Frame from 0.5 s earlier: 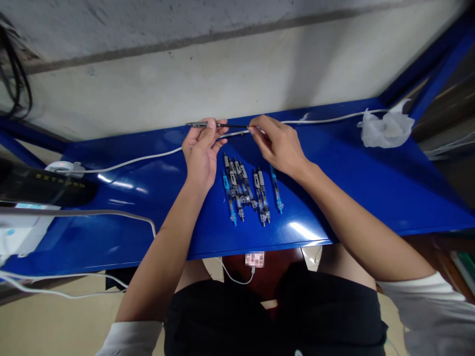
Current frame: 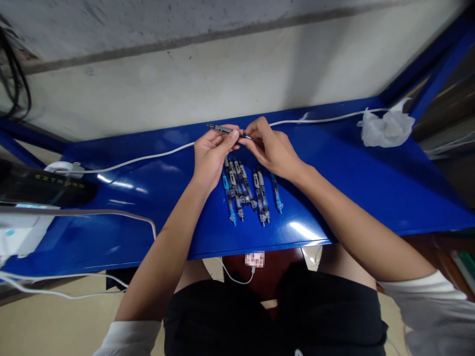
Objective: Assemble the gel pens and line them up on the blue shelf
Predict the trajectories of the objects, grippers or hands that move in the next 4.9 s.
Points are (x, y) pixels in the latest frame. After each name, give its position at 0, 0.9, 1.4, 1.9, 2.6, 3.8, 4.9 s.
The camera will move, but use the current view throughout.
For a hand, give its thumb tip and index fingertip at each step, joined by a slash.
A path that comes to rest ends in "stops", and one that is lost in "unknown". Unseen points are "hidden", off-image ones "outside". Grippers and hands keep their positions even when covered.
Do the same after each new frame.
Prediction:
grey gel pen: (227, 132) (228, 129) (209, 116) (230, 124) (268, 159) (255, 144) (251, 146)
left hand: (240, 133)/(236, 129) (241, 133)/(237, 130) (214, 116)/(224, 125) (239, 129)/(246, 136) (274, 168)/(269, 153) (254, 148)/(254, 154) (256, 149)/(253, 155)
right hand: (241, 145)/(241, 130) (245, 141)/(245, 146) (267, 150)/(263, 136) (259, 256)/(268, 248) unknown

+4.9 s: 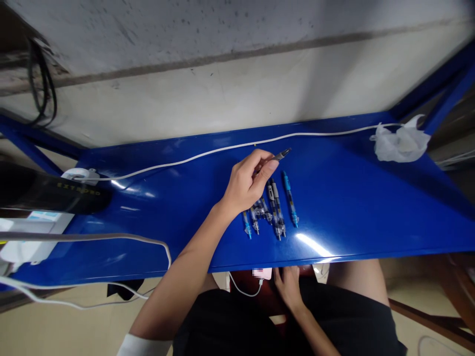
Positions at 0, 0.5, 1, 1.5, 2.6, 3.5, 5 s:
grey gel pen: (272, 161) (265, 159) (270, 160) (265, 159) (269, 161) (253, 149) (252, 146)
left hand: (279, 165)/(273, 170) (276, 163)/(265, 171) (275, 162)/(274, 166) (274, 164)/(263, 169) (277, 166)/(270, 170) (255, 143)/(260, 150) (255, 145)/(261, 146)
right hand: (274, 265)/(275, 258) (270, 265)/(276, 255) (272, 263)/(276, 256) (267, 264)/(275, 260) (273, 262)/(275, 259) (293, 281)/(289, 278) (268, 148)/(264, 164)

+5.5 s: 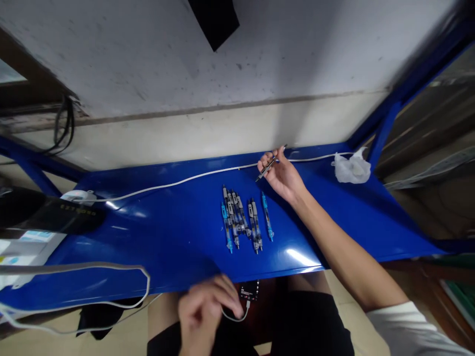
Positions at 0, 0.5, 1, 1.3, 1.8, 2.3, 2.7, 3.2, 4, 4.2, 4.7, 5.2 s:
grey gel pen: (271, 163) (285, 171) (287, 170) (287, 171) (287, 170) (286, 171) (287, 169) (283, 156) (308, 197) (310, 195) (317, 197) (297, 196)
left hand: (220, 288)/(235, 296) (247, 295)/(239, 285) (251, 295)/(243, 286) (253, 298)/(249, 297) (249, 270)/(247, 269) (246, 272)/(245, 268) (244, 273)/(242, 269) (245, 269)/(243, 266) (244, 264)/(242, 265) (242, 265)/(242, 269) (242, 270)/(243, 270) (244, 270)/(245, 271)
right hand: (281, 141)/(278, 155) (300, 149)/(297, 167) (302, 149)/(297, 167) (302, 150)/(298, 167) (302, 150)/(298, 167) (301, 150)/(298, 167) (304, 147)/(298, 166) (297, 145)/(296, 159) (296, 217)/(296, 196) (297, 217)/(299, 195) (301, 218)/(306, 195) (283, 220)/(284, 196)

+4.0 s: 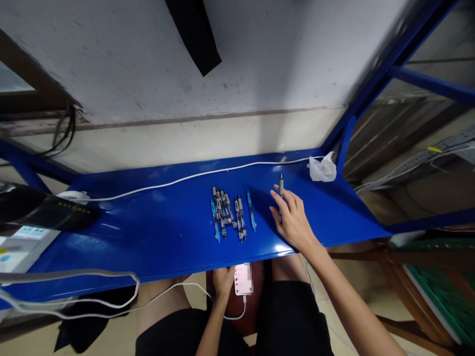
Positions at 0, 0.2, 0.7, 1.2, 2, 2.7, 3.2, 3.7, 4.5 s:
grey gel pen: (281, 191) (283, 189) (288, 190) (275, 191) (271, 202) (271, 202) (271, 202) hidden hidden
blue gel pen: (215, 220) (215, 220) (215, 220) (215, 220) (215, 220) (213, 211) (222, 183) (231, 180) (238, 173)
bunch of grey gel pens: (229, 212) (229, 212) (229, 212) (229, 212) (222, 206) (221, 203) (232, 210) stops
left hand: (233, 261)/(232, 262) (231, 261)/(232, 265) (231, 265)/(232, 266) (233, 265)/(234, 267) (232, 264)/(229, 261) (233, 273)/(235, 272) (231, 271)/(235, 270) (234, 272)/(234, 281) (234, 268)/(232, 273)
right hand: (274, 209)/(271, 189) (274, 209)/(273, 188) (277, 209)/(278, 188) (263, 212)/(265, 192) (203, 215)/(220, 203) (209, 217)/(216, 210) (220, 189)/(219, 183) (230, 185)/(233, 179) (233, 181)/(236, 174)

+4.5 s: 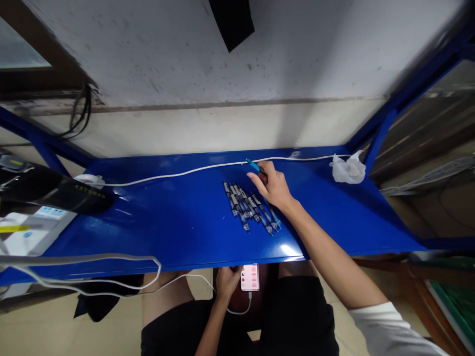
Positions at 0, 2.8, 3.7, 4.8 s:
blue gel pen: (256, 168) (275, 159) (271, 156) (281, 159)
left hand: (241, 263)/(238, 268) (247, 266)/(239, 275) (244, 268)/(238, 278) (238, 267)/(239, 272)
right hand: (251, 176)/(254, 169) (272, 149)/(276, 165) (270, 154)/(267, 153) (282, 164)/(278, 169)

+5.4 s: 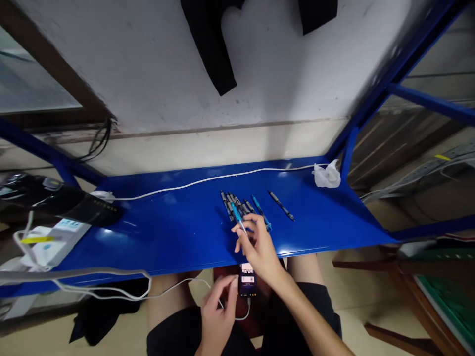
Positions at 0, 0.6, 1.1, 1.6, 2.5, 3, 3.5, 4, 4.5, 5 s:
blue gel pen: (240, 220) (230, 229) (217, 234) (217, 229) (232, 234) (223, 228) (225, 227) (230, 228) (234, 234) (229, 229)
left hand: (234, 284)/(236, 278) (233, 234)/(232, 234) (206, 225)/(211, 224) (217, 231)/(223, 225) (231, 238)/(234, 235) (219, 231)/(230, 233) (227, 232)/(229, 232) (228, 234)/(232, 230) (234, 238)/(235, 234) (228, 235)/(232, 230)
right hand: (239, 231)/(242, 221) (236, 241)/(234, 240) (242, 248)/(238, 241) unknown

